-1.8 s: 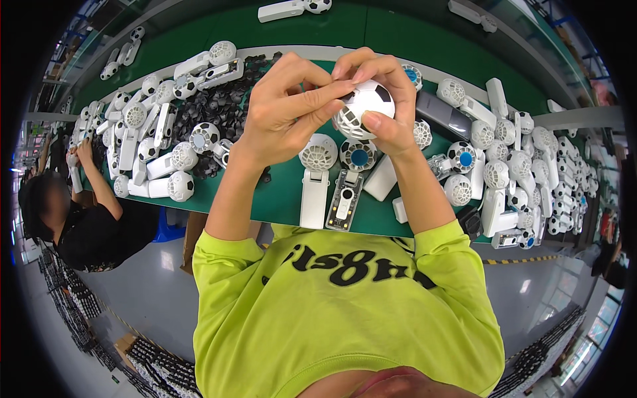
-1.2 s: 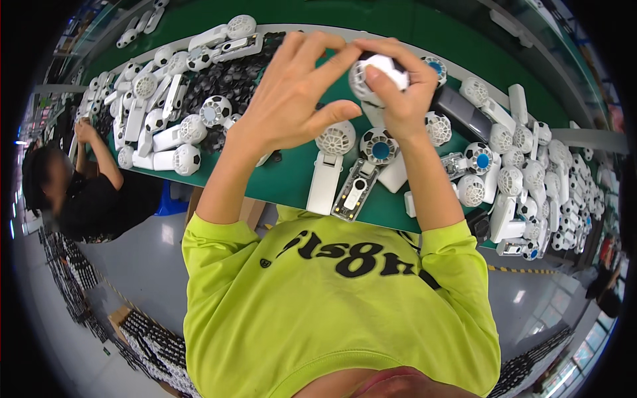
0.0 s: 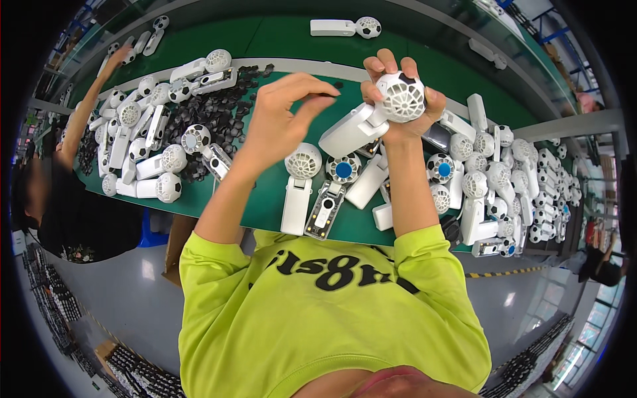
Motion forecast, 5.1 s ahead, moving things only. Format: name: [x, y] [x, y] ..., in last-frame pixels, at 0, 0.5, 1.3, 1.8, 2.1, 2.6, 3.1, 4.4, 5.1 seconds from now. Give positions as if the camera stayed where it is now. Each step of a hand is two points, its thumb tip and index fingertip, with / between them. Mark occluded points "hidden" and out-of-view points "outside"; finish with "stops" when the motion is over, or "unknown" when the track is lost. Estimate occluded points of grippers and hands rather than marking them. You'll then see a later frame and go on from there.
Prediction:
white soccer-ball handheld fan: [376, 113] [363, 132] [340, 159] [341, 152] [336, 162] [439, 40] [526, 119] stops
white soccer-ball handheld fan: [488, 54] [488, 54] [488, 54] [488, 54] [488, 54] [488, 54] [516, 74] [440, 269] [374, 120]
small black plastic patch: [335, 97] [350, 115] hidden hidden hidden hidden hidden hidden hidden
left hand: [325, 103]/[326, 93] [330, 117]/[333, 112] [285, 143]/[290, 134] [300, 126]/[299, 118] [289, 148]/[282, 140] [312, 97]/[314, 99] [292, 78]/[297, 76] [237, 119]/[231, 108] [309, 104]/[310, 96]
right hand: [433, 94]/[412, 78] [409, 83]/[380, 76] [329, 97]/[305, 101] [346, 92]/[308, 101] [346, 95]/[310, 106] [435, 13]/[444, 6] [516, 81]/[516, 78] [431, 67]/[418, 7] [377, 116]/[382, 95]

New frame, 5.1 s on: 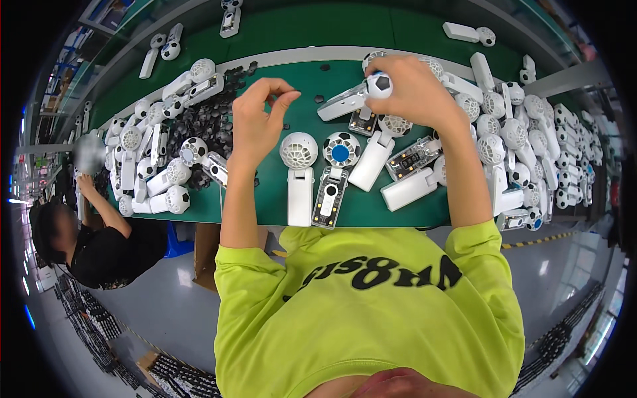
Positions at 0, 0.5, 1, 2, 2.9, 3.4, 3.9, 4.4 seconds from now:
white soccer-ball handheld fan: [360, 96] [386, 52] [375, 67] [360, 74] [320, 109] [323, 104] [347, 87] [368, 82]
small black plastic patch: [299, 94] [331, 88] [364, 118] hidden hidden hidden hidden hidden
small black plastic patch: hidden hidden hidden hidden hidden hidden [236, 160] [258, 153]
left hand: [294, 93]/[293, 85] [328, 91]/[329, 82] [357, 114]/[352, 107] [262, 127]/[253, 123] [329, 144]/[336, 134] [325, 145]/[334, 134] [242, 160]/[239, 154] [241, 161]/[234, 153]
right hand: [369, 91]/[370, 68] [373, 64]/[361, 55] [360, 85]/[357, 75] [338, 100]/[337, 81] [329, 96]/[304, 110] [328, 115]/[307, 118] [356, 98]/[343, 81] [344, 116]/[356, 63]

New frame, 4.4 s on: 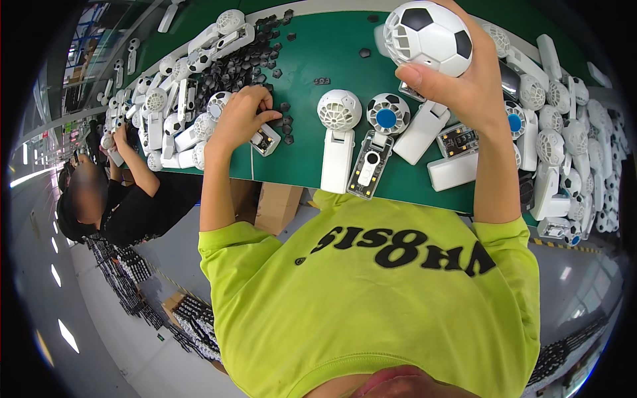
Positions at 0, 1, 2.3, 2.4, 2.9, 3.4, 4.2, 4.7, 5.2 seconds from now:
white soccer-ball handheld fan: [426, 42] [414, 70] [408, 55] [414, 56] [382, 88] [375, 95] hidden [507, 9] [507, 9]
white soccer-ball handheld fan: [338, 139] [338, 139] [338, 139] [338, 139] [338, 139] [338, 139] [338, 139] [338, 138] [309, 86]
small black plastic patch: [291, 110] [405, 98] hidden hidden hidden hidden hidden hidden hidden
small black plastic patch: hidden hidden [296, 79] [309, 54] hidden hidden hidden hidden hidden
left hand: [274, 115]/[267, 107] [402, 102]/[387, 93] [301, 87]/[296, 77] [312, 65]/[306, 53] [370, 58]/[384, 54] [401, 76]/[372, 15] [338, 160]/[334, 127] [348, 151]/[334, 120] [326, 92]/[333, 75]
right hand: [394, 80]/[410, 16] [446, 91]/[408, 34] [450, 2]/outside outside outside/[385, 25] [405, 19]/[380, 26] unknown

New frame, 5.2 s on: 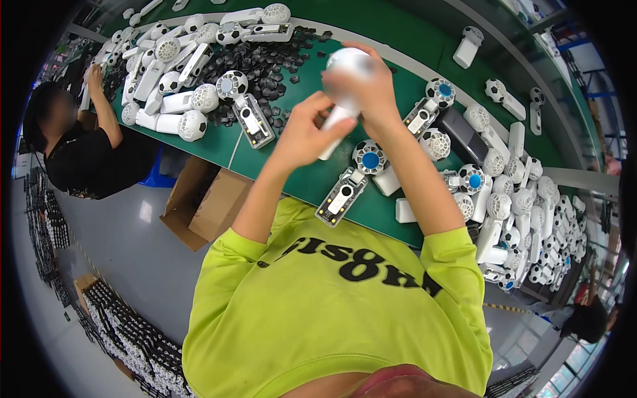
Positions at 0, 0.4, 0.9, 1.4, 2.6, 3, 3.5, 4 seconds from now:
white soccer-ball handheld fan: [341, 99] [387, 105] [387, 100] [384, 102] [401, 98] [395, 100] [400, 99] [395, 102]
left hand: [344, 111]/[351, 100] [284, 78]/[278, 71] [293, 78]/[285, 76] [304, 79]/[292, 81] [374, 107]/[378, 102] [368, 97]/[368, 92] [367, 96]/[375, 92] [382, 96]/[370, 91]
right hand: [332, 75]/[344, 48] [412, 59]/[406, 52] [401, 57]/[394, 58] [375, 64]/[379, 60] [391, 73]/[398, 66] [393, 72]/[398, 66] [404, 69]/[407, 66] [401, 72]/[403, 68]

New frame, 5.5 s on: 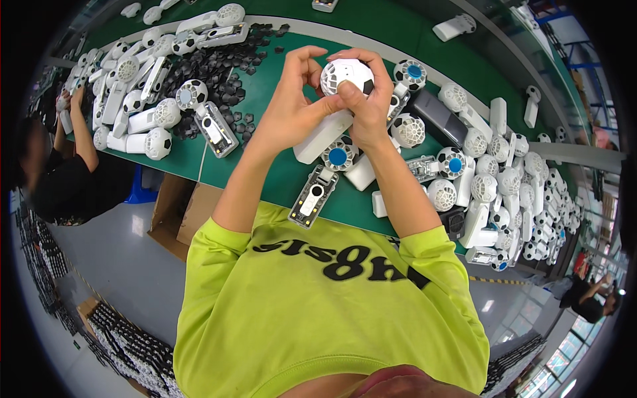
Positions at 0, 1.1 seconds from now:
left hand: [346, 94]/[331, 72] [340, 113]/[329, 96]
right hand: [340, 76]/[345, 58] [358, 81]/[347, 71]

